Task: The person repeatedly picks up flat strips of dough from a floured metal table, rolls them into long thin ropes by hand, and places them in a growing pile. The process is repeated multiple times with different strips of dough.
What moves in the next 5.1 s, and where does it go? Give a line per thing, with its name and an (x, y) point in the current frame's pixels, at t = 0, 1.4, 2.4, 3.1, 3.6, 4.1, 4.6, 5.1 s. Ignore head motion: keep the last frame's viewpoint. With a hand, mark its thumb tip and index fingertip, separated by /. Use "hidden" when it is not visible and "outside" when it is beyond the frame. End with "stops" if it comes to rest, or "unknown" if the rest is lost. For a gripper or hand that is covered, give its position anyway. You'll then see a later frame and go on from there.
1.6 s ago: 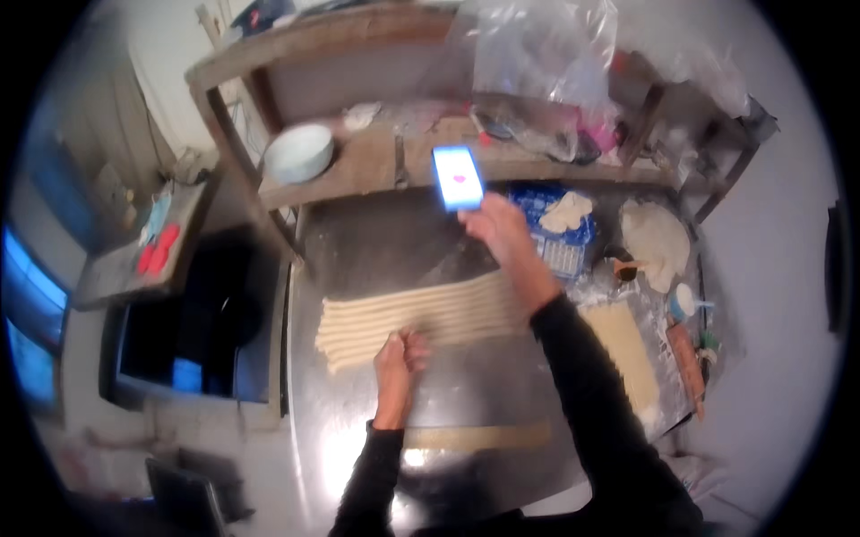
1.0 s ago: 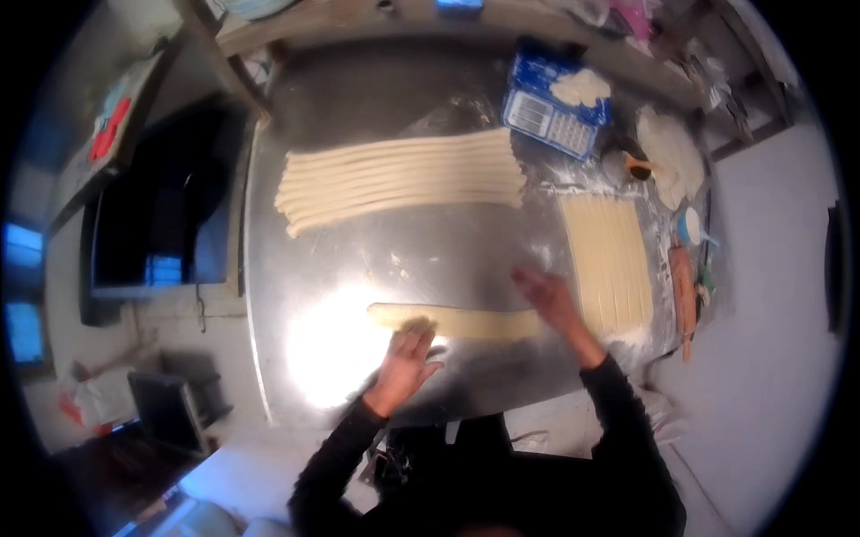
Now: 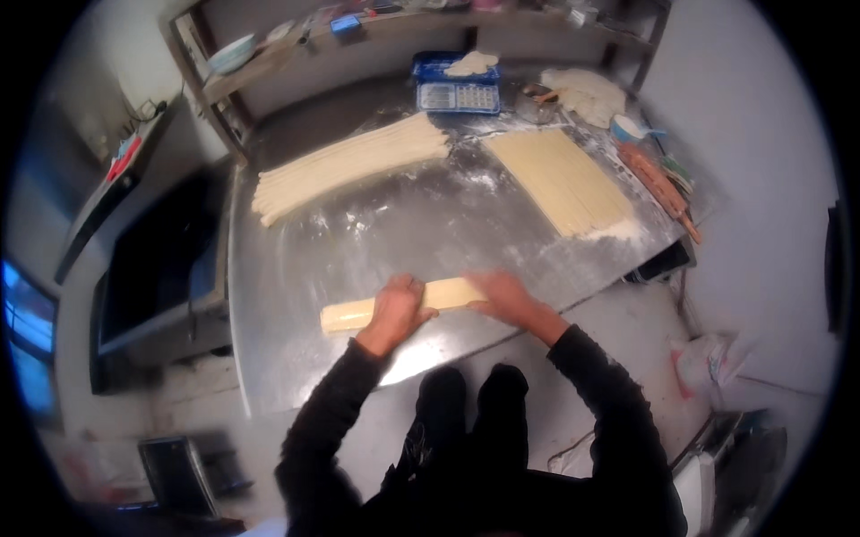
strip of dough: (435, 295) (400, 322) (401, 329) (414, 337) (381, 344) (374, 349) (369, 355) (379, 352)
left hand: (433, 316)/(423, 286) (346, 345)/(337, 322) (460, 296)/(461, 281) (463, 322)/(459, 308) (432, 328)/(430, 312) (385, 348)/(381, 328) (338, 357)/(339, 342) (314, 377)/(310, 361)
right hand: (472, 311)/(462, 272) (354, 344)/(338, 307) (491, 307)/(476, 278) (498, 317)/(489, 301) (470, 321)/(459, 298) (423, 334)/(411, 313) (374, 352)/(362, 332) (369, 360)/(362, 336)

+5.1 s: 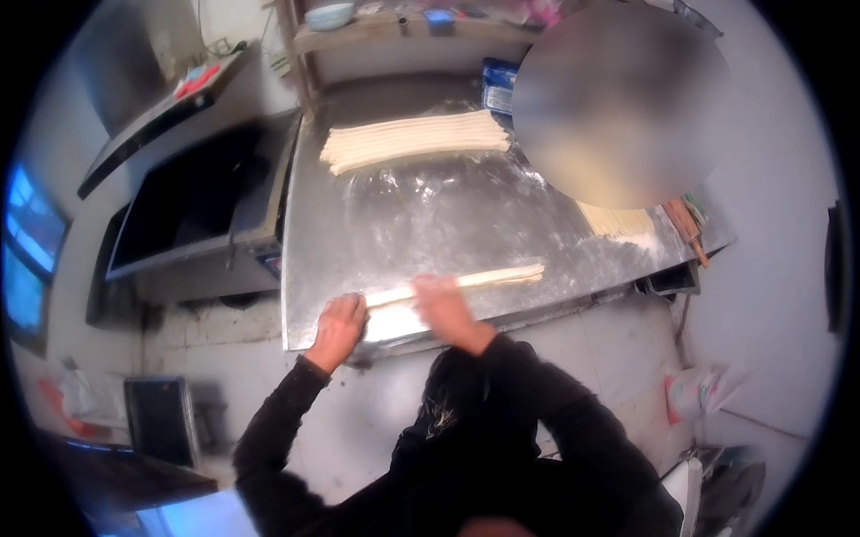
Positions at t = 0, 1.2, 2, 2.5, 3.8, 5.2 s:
strip of dough: (460, 282) (442, 273) (443, 275) (474, 270) (442, 250) (415, 170)
left hand: (365, 317)/(366, 299) (359, 298)/(356, 285) (381, 300)/(379, 281) (438, 285)/(436, 273) (375, 264)/(371, 255) (463, 174)/(449, 145)
right hand: (418, 311)/(415, 287) (372, 294)/(361, 276) (458, 281)/(451, 270) (536, 269)/(537, 260) (504, 247)/(507, 242) (506, 170)/(506, 152)

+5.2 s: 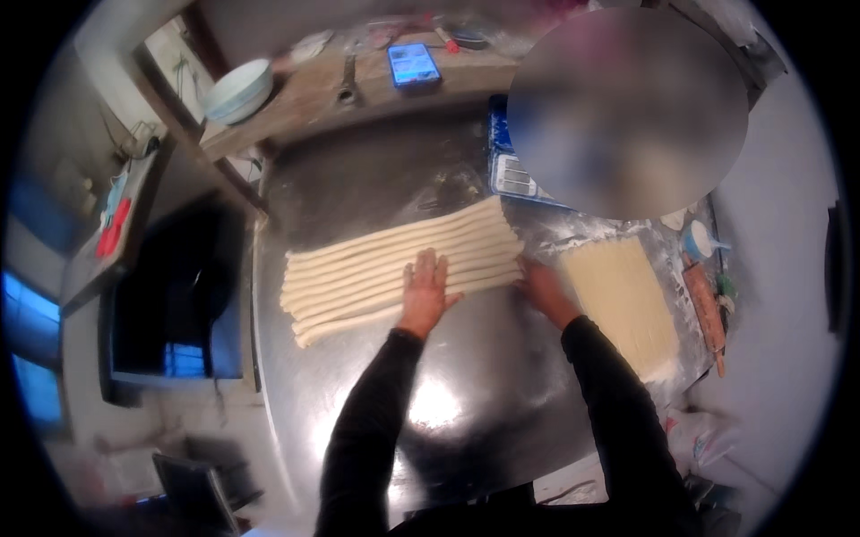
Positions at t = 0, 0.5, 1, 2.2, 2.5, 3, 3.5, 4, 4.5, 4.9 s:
strip of dough: (398, 307) (410, 298) (421, 302) (412, 289) stops
strip of dough: hidden hidden hidden (575, 321) (578, 323) (607, 342) (602, 366) (458, 443) (451, 433) (454, 444)
left hand: (459, 297)/(441, 258) (318, 339)/(291, 304) (488, 297)/(486, 259) (565, 262)/(553, 258) (570, 263)/(565, 251) (605, 351)/(620, 343) (605, 389)/(608, 371) (388, 453)/(374, 434) (506, 444)/(510, 427) (507, 451)/(509, 447)
right hand: (515, 283)/(517, 256) (521, 283)/(518, 257) (524, 269)/(525, 250) (588, 271)/(581, 255) (587, 269)/(578, 253) (604, 316)/(599, 290) (600, 373)/(597, 361) (509, 430)/(507, 419) (530, 426)/(524, 415) (531, 447)/(528, 436)

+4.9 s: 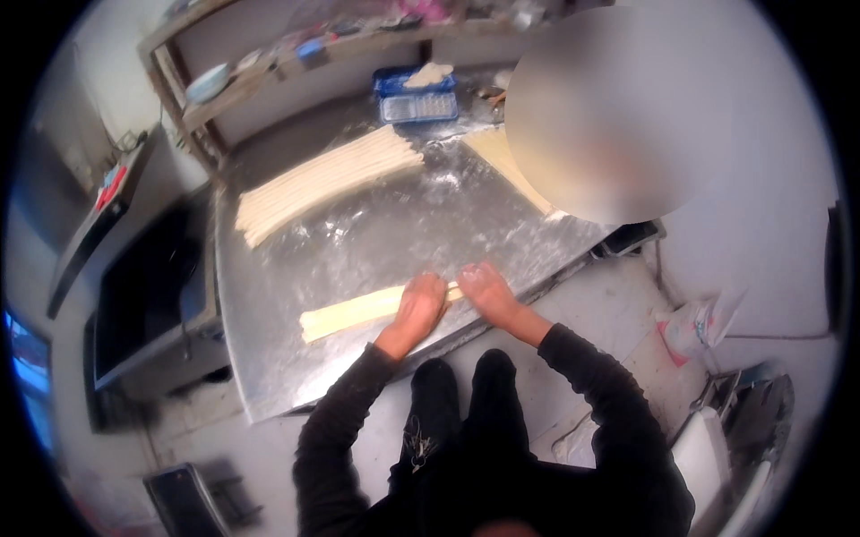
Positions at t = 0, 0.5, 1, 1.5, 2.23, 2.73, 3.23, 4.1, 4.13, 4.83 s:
strip of dough: (390, 302) (380, 307) (394, 305) (375, 314) (377, 313) (375, 306) (371, 308) stops
left hand: (445, 300)/(444, 290) (424, 306)/(418, 297) (390, 319)/(390, 305) (337, 341)/(331, 322) (320, 345)/(315, 338) (320, 350)/(315, 341) (311, 356)/(303, 343) (303, 357)/(296, 341) (303, 356)/(296, 341) (308, 356)/(305, 348)
right hand: (471, 293)/(460, 277) (454, 305)/(441, 282) (418, 318)/(408, 293) (391, 328)/(381, 305) (412, 312)/(406, 288) (437, 293)/(440, 282) (330, 341)/(325, 337) (316, 360)/(298, 342) (315, 358)/(298, 342) (319, 349)/(301, 336)

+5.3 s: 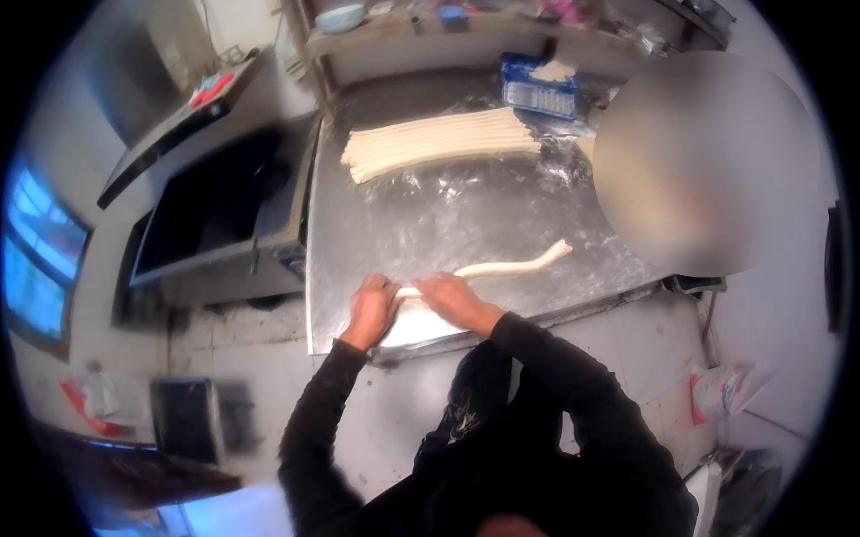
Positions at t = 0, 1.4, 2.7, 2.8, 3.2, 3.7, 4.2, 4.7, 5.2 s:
strip of dough: (470, 271) (499, 264) (458, 172) (454, 171) (450, 176) (447, 178) (460, 172) (479, 170) (454, 165)
left hand: (400, 302)/(399, 290) (460, 281)/(453, 273) (436, 178)/(431, 172) (405, 183)/(400, 176) (371, 196)/(362, 190) (376, 195)/(358, 163) (462, 182)/(446, 149) (485, 182)/(473, 148) (570, 159)/(564, 144)
right hand: (423, 300)/(413, 283) (567, 260)/(569, 250) (492, 178)/(494, 174) (513, 176)/(517, 173) (531, 170)/(535, 167) (533, 175)/(540, 154) (484, 179)/(486, 150) (536, 175)/(536, 153) (604, 182)/(606, 173)

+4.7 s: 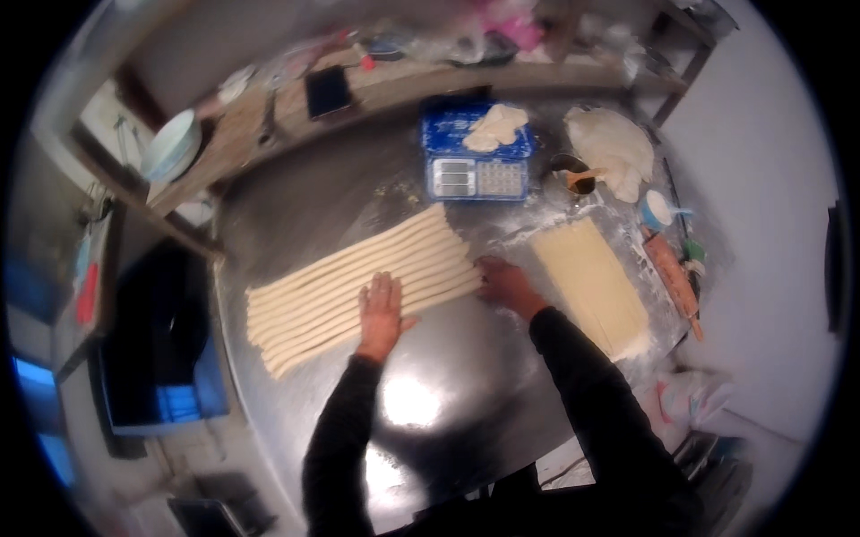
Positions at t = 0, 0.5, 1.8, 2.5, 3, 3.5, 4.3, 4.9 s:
strip of dough: (406, 310) (374, 310) stops
strip of dough: (580, 303) (580, 303) (624, 347) (443, 437) (418, 442) (414, 460) (398, 468) (416, 465)
left hand: (415, 321)/(394, 281) (519, 259)/(511, 236) (635, 380)/(650, 361) (368, 446)/(364, 435) (400, 444)/(396, 433) (471, 435)/(469, 428) (441, 455)/(439, 450) (406, 464)/(403, 461)
right hand: (477, 293)/(476, 261) (562, 285)/(564, 268) (588, 343)/(579, 321) (504, 416)/(501, 407) (485, 417)/(481, 405) (489, 425)/(485, 419) (465, 442)/(460, 426) (442, 452)/(435, 435)

